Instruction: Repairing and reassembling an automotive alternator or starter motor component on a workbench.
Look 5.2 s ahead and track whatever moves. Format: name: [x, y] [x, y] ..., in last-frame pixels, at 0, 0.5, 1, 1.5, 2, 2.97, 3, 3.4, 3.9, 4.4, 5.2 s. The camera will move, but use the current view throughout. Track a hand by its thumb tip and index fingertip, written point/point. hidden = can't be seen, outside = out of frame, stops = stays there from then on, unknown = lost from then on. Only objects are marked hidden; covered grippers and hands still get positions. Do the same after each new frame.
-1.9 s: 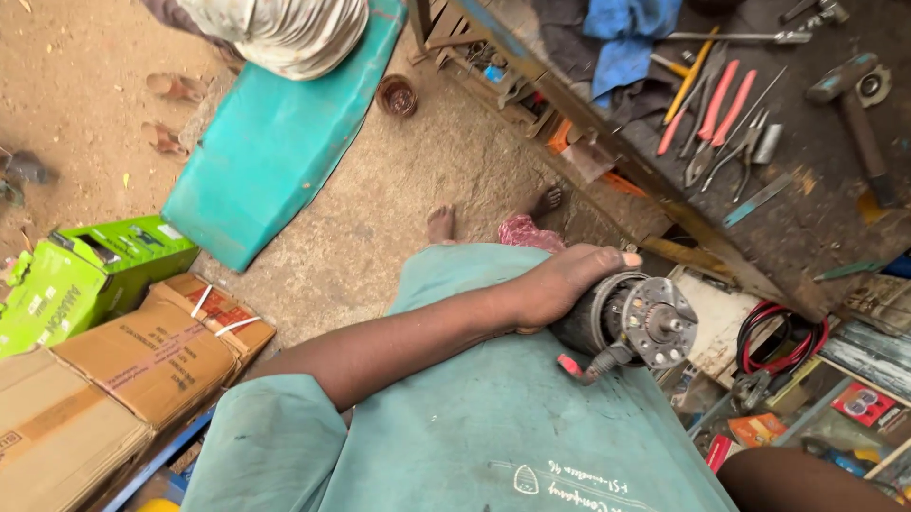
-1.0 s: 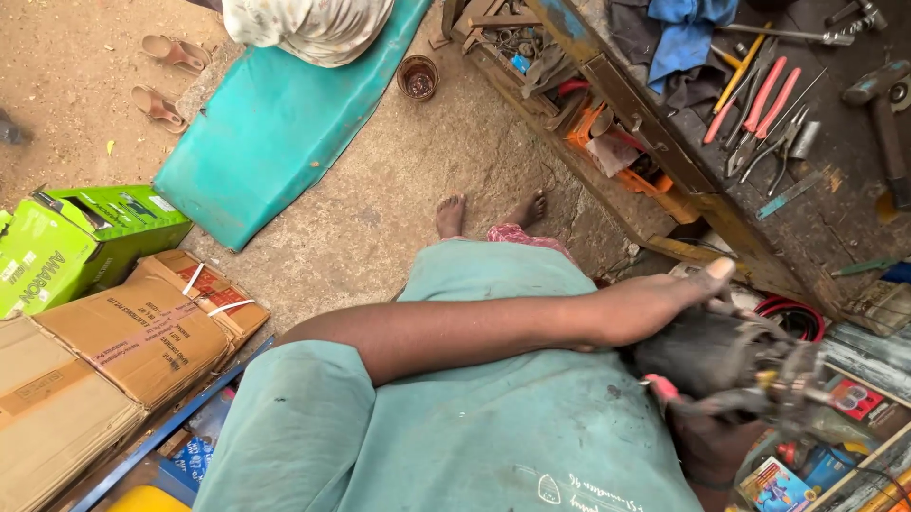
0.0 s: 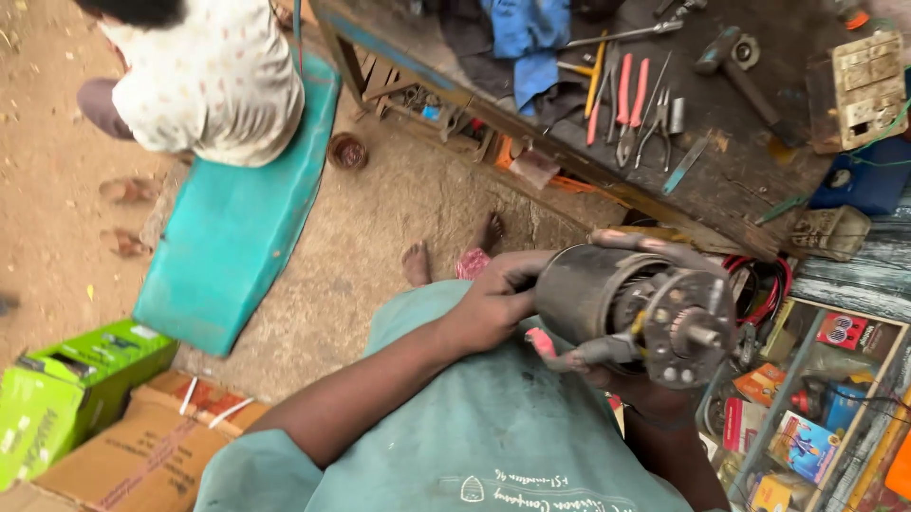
black cylindrical starter motor body: [626, 309] [715, 183] [843, 27] outside outside outside outside outside outside outside outside
left hand: [555, 297]/[580, 278] [635, 204]/[652, 157] [758, 62]/[770, 33] outside outside outside outside outside outside outside outside
right hand: [576, 365]/[654, 253] [680, 237]/[766, 107] [820, 73]/outside outside outside outside outside outside outside outside outside

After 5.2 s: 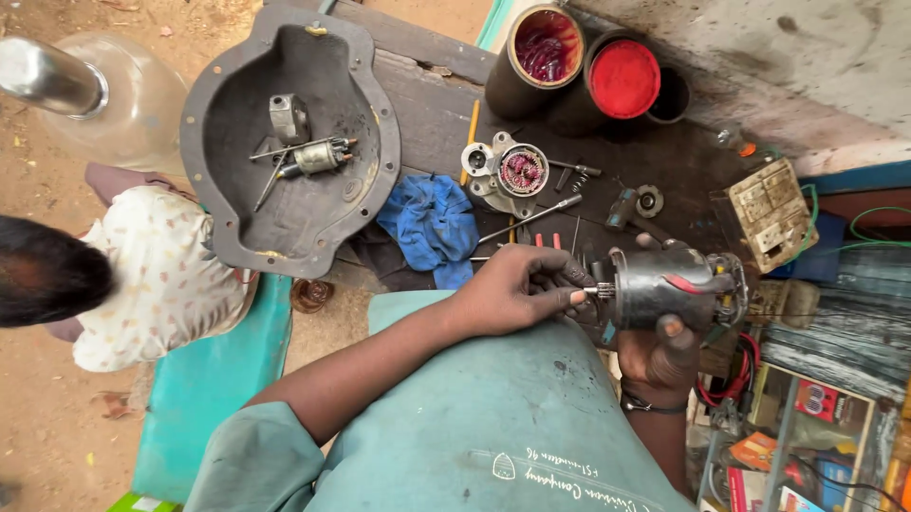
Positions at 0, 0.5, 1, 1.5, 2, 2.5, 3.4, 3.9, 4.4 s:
black cylindrical starter motor body: [672, 290] [663, 263] [629, 268] [590, 198] [580, 188] [600, 209] [586, 213] [564, 165] [535, 159]
left hand: [580, 302]/[583, 293] [542, 266]/[562, 266] [453, 230]/[429, 190] [455, 234]/[439, 198] [512, 228]/[510, 172] [498, 229]/[517, 179] [426, 262]/[421, 232] [428, 263]/[418, 246] [442, 259]/[418, 224]
right hand: [659, 320]/[681, 250] [653, 305]/[666, 219] [621, 300]/[637, 229] [575, 219]/[603, 163] [564, 206]/[590, 156] [583, 225]/[608, 179] [574, 236]/[587, 195] [549, 180]/[563, 136] [517, 188]/[531, 131]

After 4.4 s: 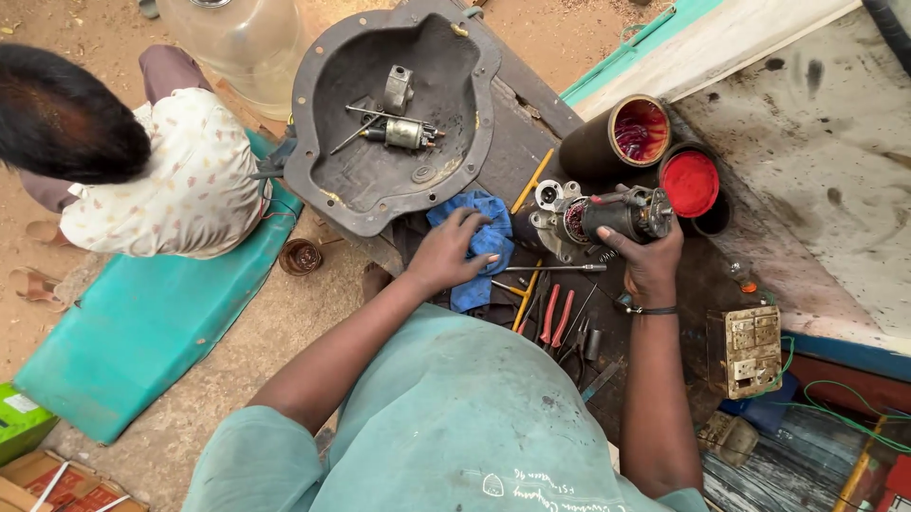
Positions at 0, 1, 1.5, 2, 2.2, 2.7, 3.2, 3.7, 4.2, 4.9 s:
black cylindrical starter motor body: [626, 215] [623, 214] [623, 213] [619, 213] [616, 213] [616, 217] [625, 215] [627, 222] [618, 221] [604, 202]
silver starter gear housing: [558, 219] [570, 215] [571, 212] [573, 208] [572, 208] [571, 203] [565, 217] [571, 221] [579, 218] hidden
left hand: [494, 261]/[488, 220] [583, 242]/[598, 185] [578, 235]/[609, 183] [579, 241]/[598, 186] [577, 243]/[590, 187] [583, 245]/[581, 189] [578, 235]/[606, 183] [575, 239]/[616, 194] [582, 235]/[623, 187] [581, 242]/[615, 188]
right hand: [599, 232]/[634, 190] [585, 239]/[626, 185] [583, 222]/[632, 192] [582, 234]/[626, 182] [586, 243]/[619, 180] [606, 257]/[607, 192] [583, 234]/[635, 187] [585, 215]/[641, 210] [574, 209]/[639, 214] [640, 221]/[646, 205]

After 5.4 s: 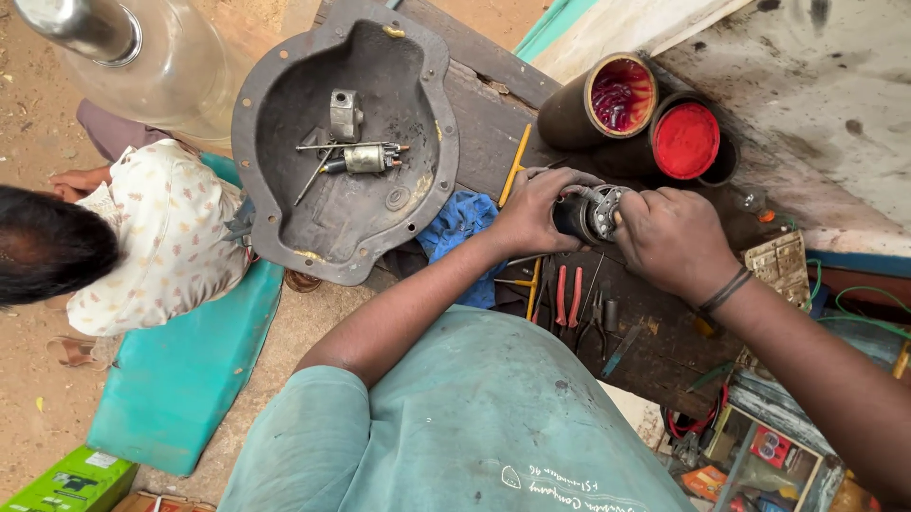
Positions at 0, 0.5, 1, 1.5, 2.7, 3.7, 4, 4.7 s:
black cylindrical starter motor body: [589, 215] [603, 210] [605, 213] [606, 214] [611, 216] [607, 212] [613, 208] [615, 225]
left hand: [582, 251]/[596, 185] [578, 248]/[598, 179] [561, 235]/[581, 183] [561, 240]/[580, 183] [562, 235]/[578, 182] [562, 230]/[579, 183] [560, 217]/[571, 172] [571, 247]/[555, 199]
right hand: [618, 227]/[637, 218] [626, 224]/[651, 200] [571, 236]/[614, 196] [572, 240]/[609, 190] [574, 242]/[609, 192] [562, 226]/[614, 198] [563, 214]/[620, 197] [582, 242]/[624, 212]

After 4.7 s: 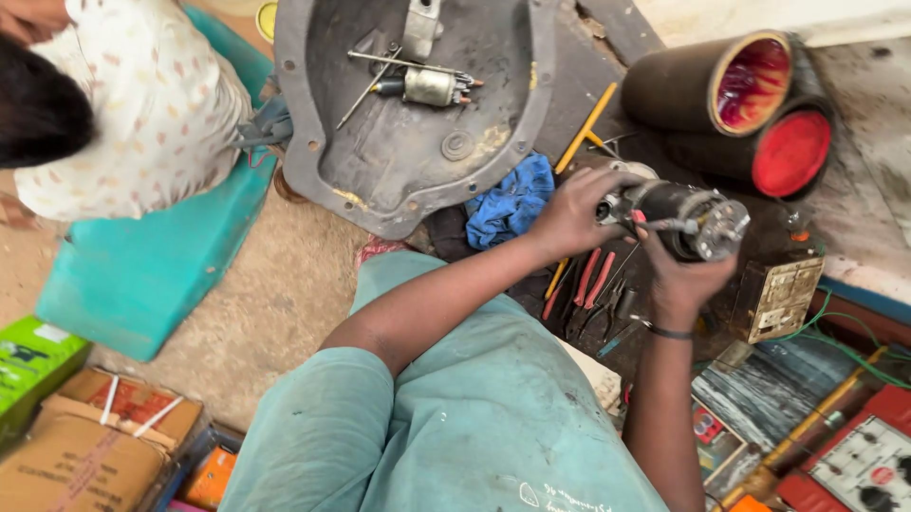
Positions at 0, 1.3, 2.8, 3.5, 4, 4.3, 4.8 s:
black cylindrical starter motor body: [686, 220] [676, 199] [665, 207] [677, 199] [686, 196] [698, 206] [683, 197]
silver starter gear housing: [619, 199] [622, 164] [611, 181] [613, 175] [616, 174] [621, 176] [615, 162]
left hand: [632, 233]/[638, 178] [614, 235]/[643, 176] [614, 232]/[644, 178] [617, 229]/[643, 168] [635, 224]/[654, 164] [634, 220]/[650, 166] [627, 224]/[649, 168]
right hand: [642, 228]/[700, 208] [646, 259]/[684, 192] [626, 240]/[693, 193] [635, 239]/[705, 189] [659, 234]/[729, 184] [671, 238]/[727, 195] [648, 229]/[723, 189]

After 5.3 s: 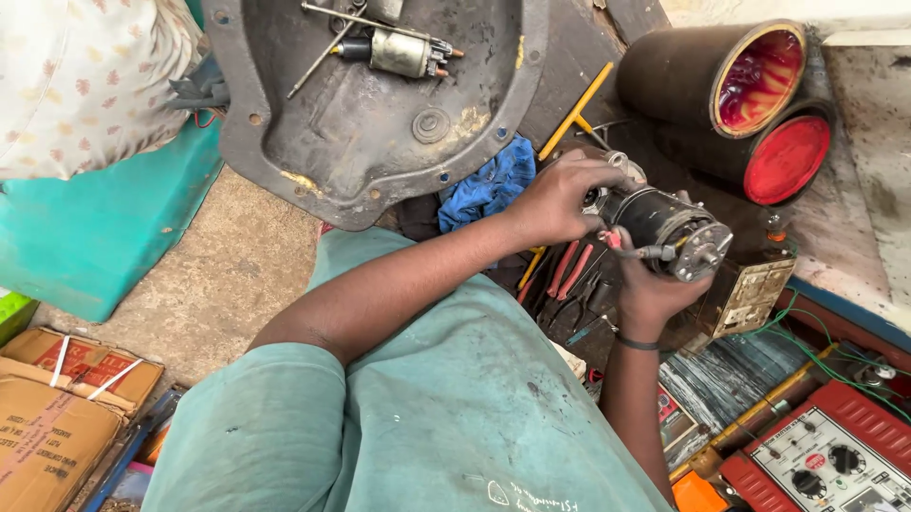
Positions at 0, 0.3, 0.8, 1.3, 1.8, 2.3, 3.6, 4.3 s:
black cylindrical starter motor body: [669, 232] [673, 230] [690, 239] [865, 358] outside outside [747, 287] [753, 306]
silver starter gear housing: [609, 189] [610, 189] [649, 211] [789, 322] [838, 404] [838, 404] [715, 284] [714, 316]
pink-handled pliers: [567, 276] [567, 276] [567, 276] [578, 264] [587, 256] [669, 356] [694, 341] [588, 263]
left hand: [601, 222]/[630, 182] [597, 220]/[627, 182] [608, 226]/[642, 182] [638, 239]/[712, 188] [636, 236]/[652, 185] [603, 363]/[609, 330] [674, 292]/[750, 235] [716, 331]/[817, 270]
right hand: [615, 232]/[696, 209] [616, 229]/[695, 210] [621, 232]/[688, 224] [569, 262]/[597, 257] [569, 254]/[591, 246] [693, 361]/[727, 362] [665, 361]/[716, 345] [568, 284]/[594, 263]

